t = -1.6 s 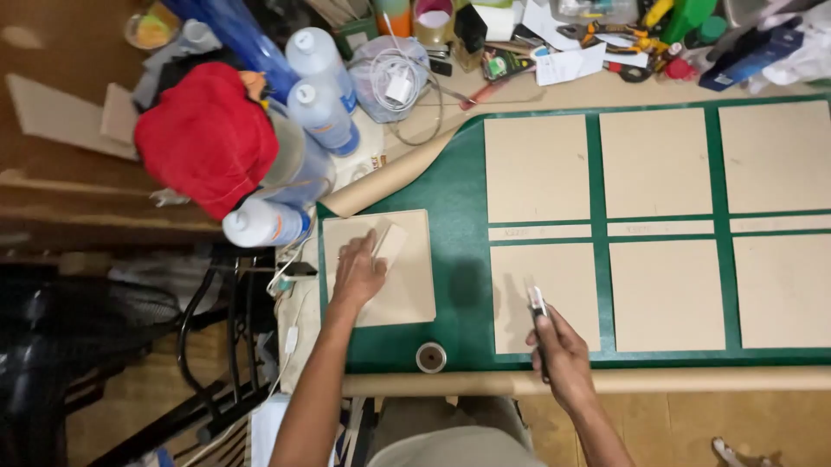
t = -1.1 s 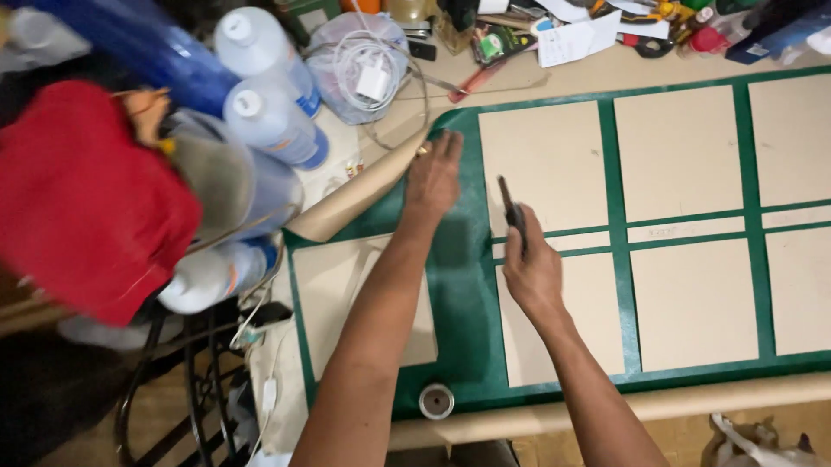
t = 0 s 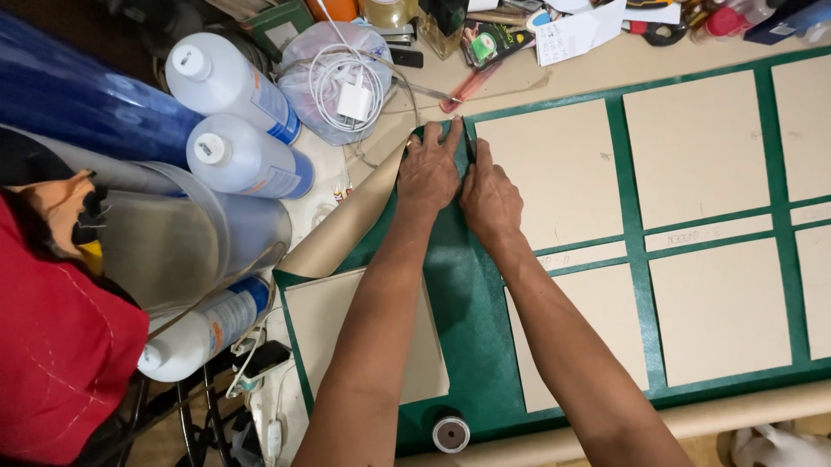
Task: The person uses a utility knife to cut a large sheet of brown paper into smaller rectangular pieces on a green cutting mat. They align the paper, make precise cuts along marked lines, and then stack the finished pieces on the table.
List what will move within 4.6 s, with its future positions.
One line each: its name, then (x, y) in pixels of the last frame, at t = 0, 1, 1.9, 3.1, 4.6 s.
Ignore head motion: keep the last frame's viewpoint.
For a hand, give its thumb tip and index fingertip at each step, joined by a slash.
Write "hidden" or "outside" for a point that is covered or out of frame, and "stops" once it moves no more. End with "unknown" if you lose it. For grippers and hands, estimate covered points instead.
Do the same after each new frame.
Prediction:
utility knife: (471, 147) (472, 146) (486, 207) (506, 301) (524, 389)
left hand: (443, 166)/(458, 120) (450, 157)/(458, 115) (454, 155)/(457, 116) (455, 149)/(462, 114) (451, 154)/(456, 115)
right hand: (471, 169)/(478, 142) (475, 167)/(479, 137) (491, 228)/(494, 204) (506, 322)/(513, 292) (524, 419)/(529, 385)

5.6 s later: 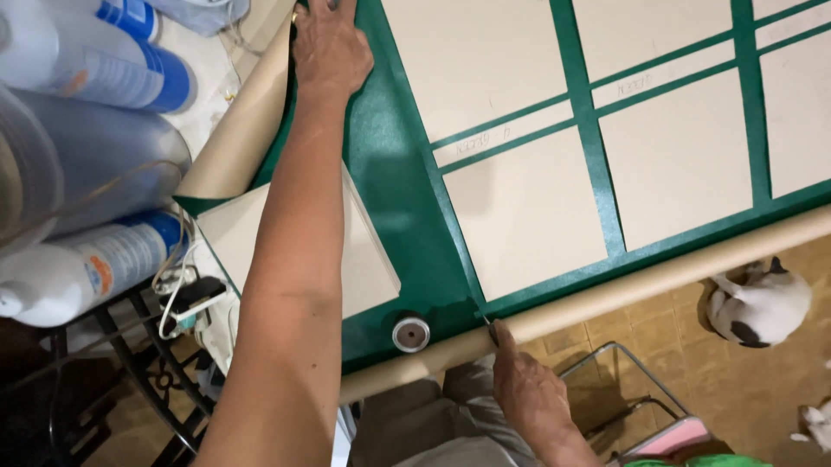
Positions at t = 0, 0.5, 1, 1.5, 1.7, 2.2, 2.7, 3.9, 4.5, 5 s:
utility knife: (492, 331) (491, 338) (493, 321) (492, 324) (495, 340) (518, 328) (519, 321) (531, 319) (528, 317) (551, 303)
left hand: (349, 28)/outside (468, 380)/(466, 325) (473, 366)/(480, 339) (473, 364)/(476, 348) (473, 363)/(476, 348) (479, 369)/(482, 344) (481, 358)/(469, 328) (470, 351)/(461, 315) (473, 356)/(463, 320) (478, 363)/(467, 323)
right hand: (502, 365)/(504, 322) (495, 369)/(495, 332) (502, 366)/(482, 326) (500, 357)/(501, 316) (503, 371)/(500, 328) (543, 336)/(515, 320) (551, 321)/(517, 314) (557, 322)/(532, 318) (555, 317)/(526, 314) (580, 302)/(543, 295)

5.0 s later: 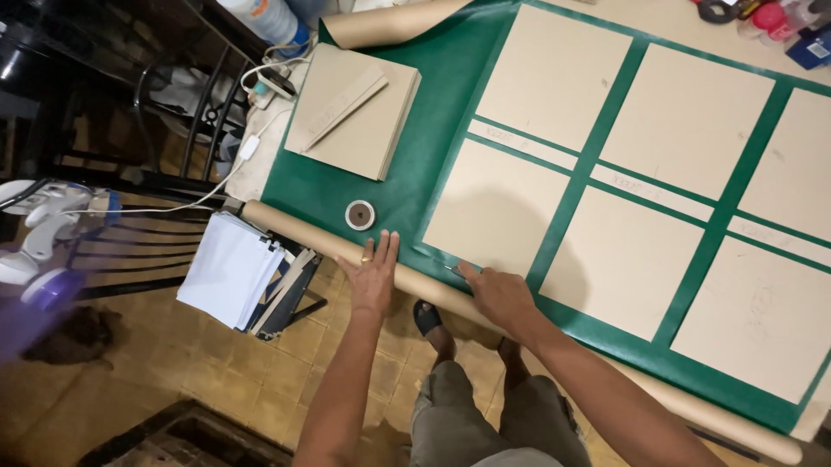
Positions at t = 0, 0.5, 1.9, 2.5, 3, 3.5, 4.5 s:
utility knife: (458, 270) (499, 287) (628, 344) (682, 369) (719, 388) (777, 413) outside
left hand: (380, 270)/(397, 237) (382, 269)/(398, 238) (384, 270)/(397, 239) (384, 273)/(397, 239) (381, 276)/(397, 237) (386, 293)/(398, 235) (381, 278)/(391, 263)
right hand: (476, 284)/(458, 263) (512, 301)/(501, 282) (641, 359)/(626, 337) (701, 388)/(683, 362) (737, 410)/(723, 377) (806, 443)/(782, 401) (743, 466)/outside

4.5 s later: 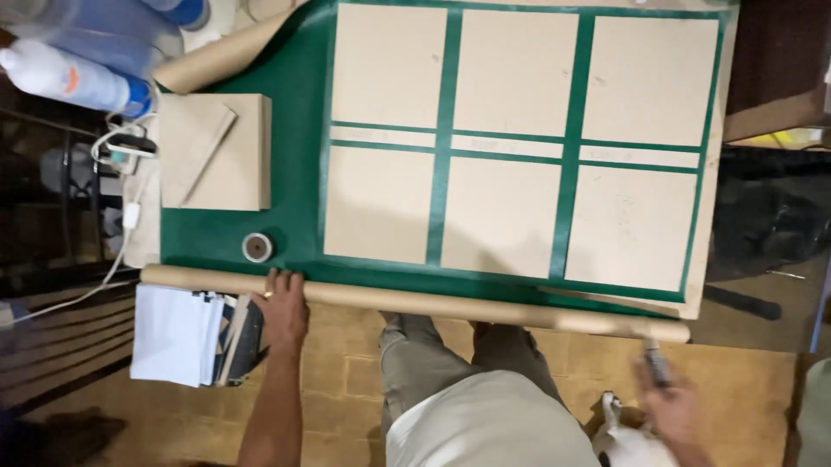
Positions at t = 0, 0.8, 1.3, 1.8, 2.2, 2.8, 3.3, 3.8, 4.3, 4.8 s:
utility knife: (656, 363) (469, 223) (470, 225) (470, 224) (471, 224) (471, 225) (472, 226) (475, 221) (316, 235) (319, 237)
roll of green paper with brown backing: (415, 302) (369, 287) (380, 293) (387, 294) (392, 292) (385, 296) (387, 297) (366, 293) (313, 285) (270, 283)
left hand: (294, 300)/(299, 283) (359, 303)/(382, 287) (360, 308)/(384, 290) (394, 315)/(416, 296) (407, 308)/(428, 294) (407, 311)/(422, 293) (332, 305)/(345, 282) (290, 293)/(294, 282) (287, 284)/(288, 276) (279, 274)/(280, 274)
right hand: (640, 363)/(643, 368) (450, 231)/(465, 238) (451, 229)/(464, 237) (453, 228)/(464, 235) (453, 230)/(466, 233) (454, 232)/(465, 235) (455, 232)/(469, 238) (448, 232)/(462, 240) (303, 254)/(322, 252) (313, 257)/(329, 249)

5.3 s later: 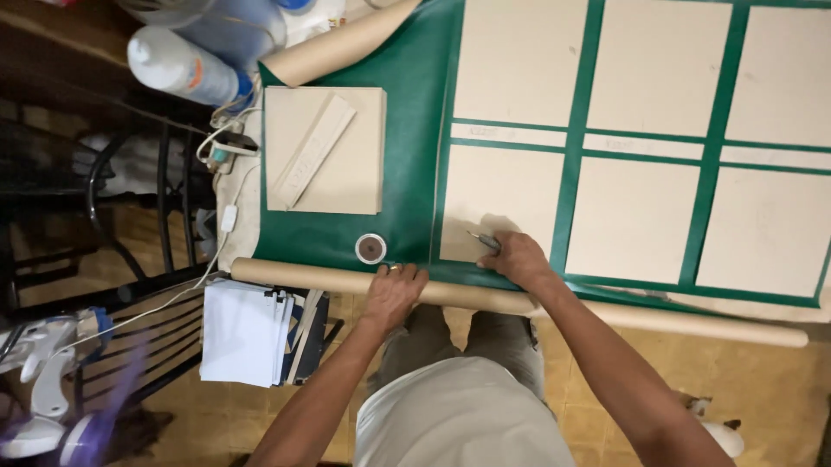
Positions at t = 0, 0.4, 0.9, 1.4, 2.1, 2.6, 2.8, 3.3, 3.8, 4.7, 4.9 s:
utility knife: (487, 241) (481, 244) (483, 239) (509, 246) (515, 246) (566, 316) (571, 312) (573, 305) (623, 310) (757, 262) (758, 267)
roll of green paper with brown backing: (513, 302) (513, 304) (526, 304) (541, 307) (547, 328) (531, 328) (544, 320) (582, 311) (596, 309) (590, 292) (597, 291)
left hand: (415, 290)/(421, 281) (452, 289)/(455, 290) (446, 299)/(453, 292) (485, 302)/(503, 288) (477, 323)/(501, 300) (483, 326)/(492, 303) (484, 325)/(492, 297) (437, 302)/(446, 282) (425, 302)/(439, 279) (445, 307)/(455, 291) (435, 310)/(452, 287)
right hand: (484, 265)/(494, 254) (480, 266)/(490, 251) (481, 265)/(491, 246) (508, 271)/(516, 253) (510, 270)/(525, 259) (558, 348)/(567, 311) (579, 339)/(580, 309) (588, 324)/(583, 295) (613, 317)/(624, 292) (741, 262)/(733, 259) (741, 267)/(734, 264)

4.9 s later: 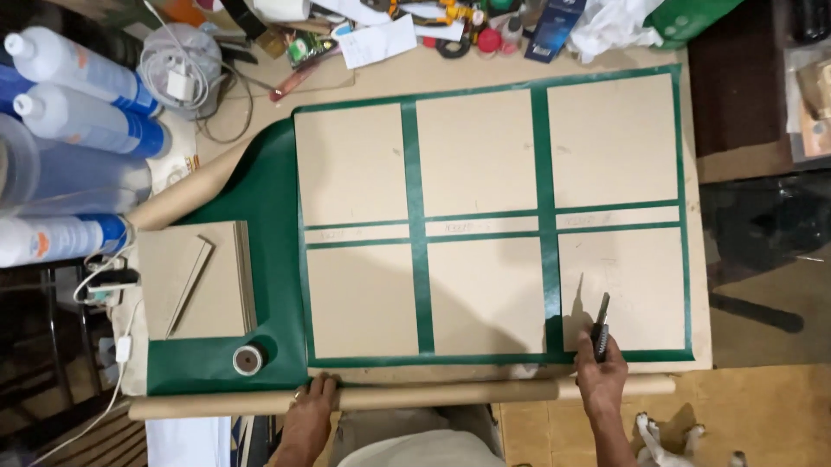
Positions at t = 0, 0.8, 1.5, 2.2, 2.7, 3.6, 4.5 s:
utility knife: (601, 332) (595, 324) (562, 144) (567, 100) (639, 188) (587, 170) (555, 108)
roll of green paper with brown backing: (409, 396) (405, 390) (564, 188) stops
left hand: (315, 409)/(333, 382) (330, 404)/(332, 388) (507, 137)/(519, 115) (509, 94)/(512, 72) (489, 95)/(492, 79) (580, 31)/outside (516, 102)/(528, 77)
right hand: (583, 334)/(583, 329) (588, 332)/(581, 328) (559, 158)/(562, 142) (563, 116)/(572, 96) (634, 191)/(644, 180) (581, 173)/(588, 166) (551, 120)/(557, 107)

